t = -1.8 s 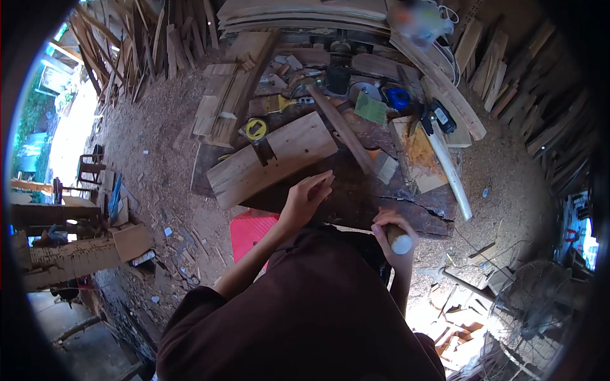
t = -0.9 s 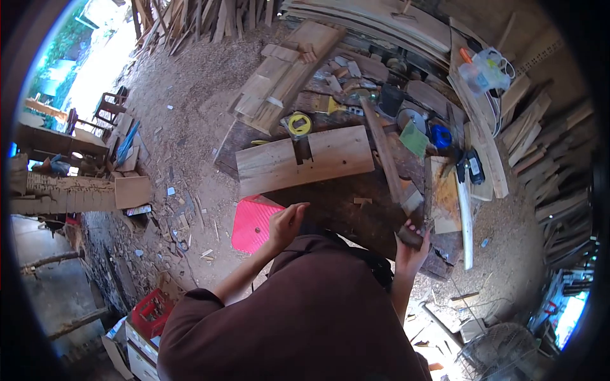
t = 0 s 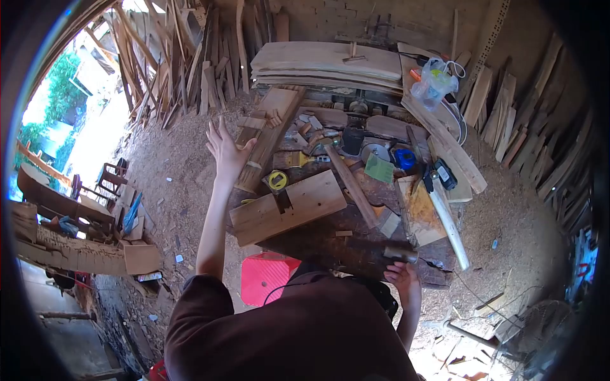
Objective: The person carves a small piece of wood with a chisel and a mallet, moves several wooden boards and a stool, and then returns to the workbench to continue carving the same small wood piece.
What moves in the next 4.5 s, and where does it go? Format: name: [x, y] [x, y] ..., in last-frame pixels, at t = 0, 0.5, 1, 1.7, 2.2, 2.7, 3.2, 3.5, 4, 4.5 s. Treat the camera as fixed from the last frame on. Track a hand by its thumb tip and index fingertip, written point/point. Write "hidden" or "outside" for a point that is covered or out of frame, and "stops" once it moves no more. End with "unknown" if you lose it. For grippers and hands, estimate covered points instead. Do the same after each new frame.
stack of light boards and offcuts: [265, 126] [265, 126] [265, 126] [265, 126] [265, 126] [265, 126] [265, 126] [265, 126] [260, 138] [263, 136]
left hand: [250, 141]/[219, 120] [216, 178]/[157, 177] [198, 294]/[185, 293] [278, 376]/outside [264, 319]/[220, 310] [245, 187]/[208, 165] [222, 113]/[230, 125] [229, 119]/[245, 131] [232, 122]/[252, 130] [227, 129]/[253, 134]
right hand: [410, 265]/[396, 264] [389, 250]/[378, 251] [296, 267]/[294, 266] [288, 366]/[283, 362] [320, 313]/[315, 305] [374, 260]/[370, 256] [388, 273]/[387, 264] [319, 188]/[317, 175] [271, 135]/[277, 130] [269, 140]/[278, 136]

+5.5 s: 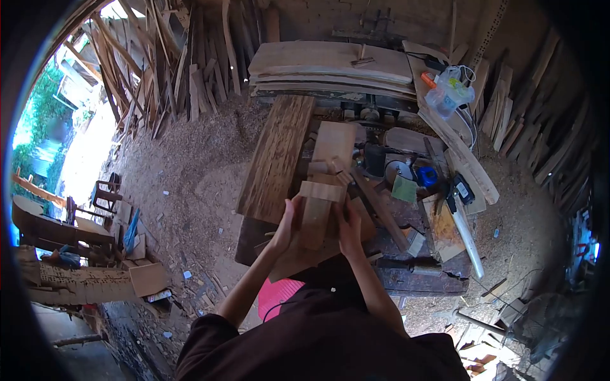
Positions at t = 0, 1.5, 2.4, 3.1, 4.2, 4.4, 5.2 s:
stack of light boards and offcuts: [326, 183] [339, 186] stops
dark grained plank: [277, 155] [265, 152] [197, 212] [257, 357] [353, 337] [331, 332] [330, 332]
red plastic stool: [278, 297] [278, 297] [278, 297] [278, 297] [326, 311] [334, 316] [336, 308]
left hand: [286, 197]/[305, 192] [251, 184]/[247, 191] [188, 236]/[182, 240] [298, 370]/[300, 365] [335, 330]/[323, 330] [347, 336]/[335, 335] [309, 339]/[305, 336]
right hand: [336, 205]/[340, 193] [278, 165]/[286, 166] [220, 185]/[234, 189] [260, 348]/[258, 334] [374, 344]/[374, 333] [360, 333]/[354, 325] [356, 334]/[356, 323]

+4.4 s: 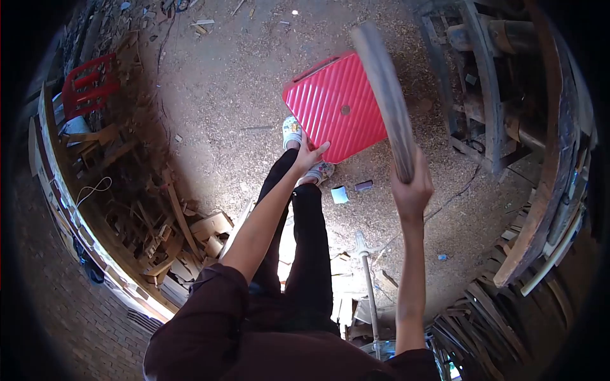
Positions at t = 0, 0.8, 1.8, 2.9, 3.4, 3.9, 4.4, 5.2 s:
dark grained plank: [389, 100] [337, 107] [350, 123] stops
red plastic stool: [335, 107] [349, 102] stops
square board with orange stain: [564, 219] [564, 219] [564, 219] [557, 208] [568, 228] hidden [387, 134] [347, 116]
hammer with long pale handle: [558, 249] [558, 249] [558, 249] [570, 245] [575, 233] [567, 236] [558, 221] [560, 224]
left hand: [330, 145]/[310, 126] [291, 82]/[284, 78] [207, 157]/[203, 130] [562, 206]/[556, 183] [574, 229]/[567, 211] unknown
right hand: [395, 165]/[415, 143] [353, 158]/[382, 145] [328, 290]/[336, 278] [555, 271]/[561, 260] [559, 265]/[562, 251] [553, 265]/[560, 252] [542, 247]/[552, 236] [546, 251]/[553, 242]

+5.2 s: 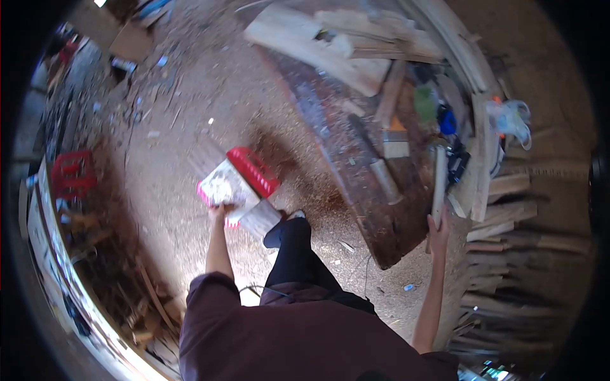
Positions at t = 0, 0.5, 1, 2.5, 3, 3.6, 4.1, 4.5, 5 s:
left hand: [223, 201]/[220, 200] [233, 182]/[230, 183] [288, 130]/[285, 114] outside outside outside unknown
right hand: [430, 215]/[443, 203] [421, 214]/[441, 201] [463, 200]/[470, 214] [211, 328]/[212, 325] [176, 302]/[178, 297] [189, 310]/[190, 306] [183, 309]/[185, 306] [197, 308]/[198, 303] [175, 258]/[178, 253]

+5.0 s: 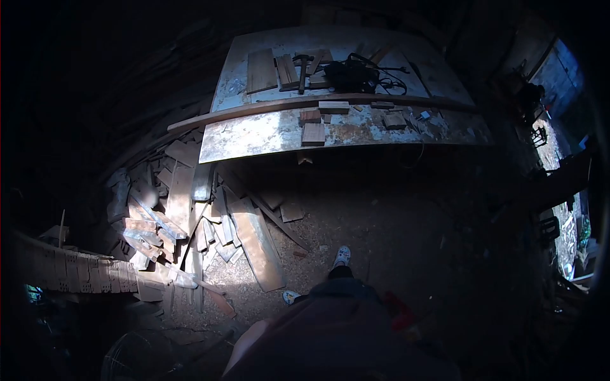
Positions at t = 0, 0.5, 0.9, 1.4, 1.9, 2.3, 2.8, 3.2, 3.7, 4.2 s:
thick rectangular wood block: [287, 71] [287, 71] [287, 71] [287, 67] [286, 72] [291, 60] [437, 180] [439, 314] [415, 349] [418, 351]
right hand: [383, 293]/[382, 294] [402, 240]/[398, 243] [394, 205]/[391, 210] [385, 182]/[381, 185] [387, 202]/[384, 206] [382, 226]/[379, 231] [444, 203]/[434, 207] [441, 310]/[433, 313] [401, 346]/[413, 357] [402, 370]/[399, 370]

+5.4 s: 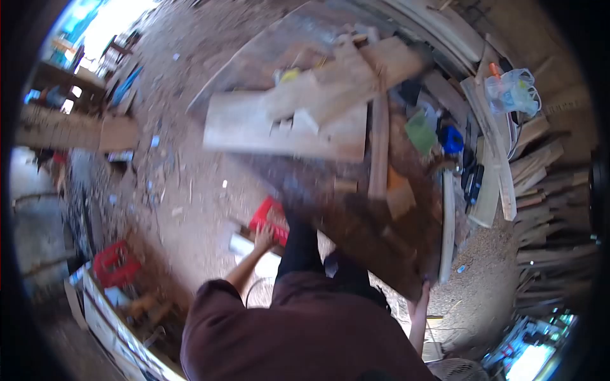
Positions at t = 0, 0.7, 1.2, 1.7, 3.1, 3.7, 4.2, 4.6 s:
red plastic stool: [272, 221] hidden hidden hidden [298, 208] stops
wide pale notched board: [284, 129] [284, 129] [284, 129] [284, 129] [284, 129] [284, 129] [291, 127] [271, 107]
left hand: [279, 242]/[272, 229] [275, 243]/[280, 230] [267, 239]/[273, 228] [254, 216]/[260, 204] [264, 181]/[267, 154] [275, 113]/[239, 42] [235, 154]/[234, 83] [217, 126]/[219, 62]
right hand: [428, 283]/[417, 275] [426, 298]/[421, 293] [426, 297]/[422, 292] [425, 290]/[421, 287] [436, 289]/[437, 289] [377, 193]/[393, 163] [359, 100]/[327, 64] [332, 91]/[310, 55]

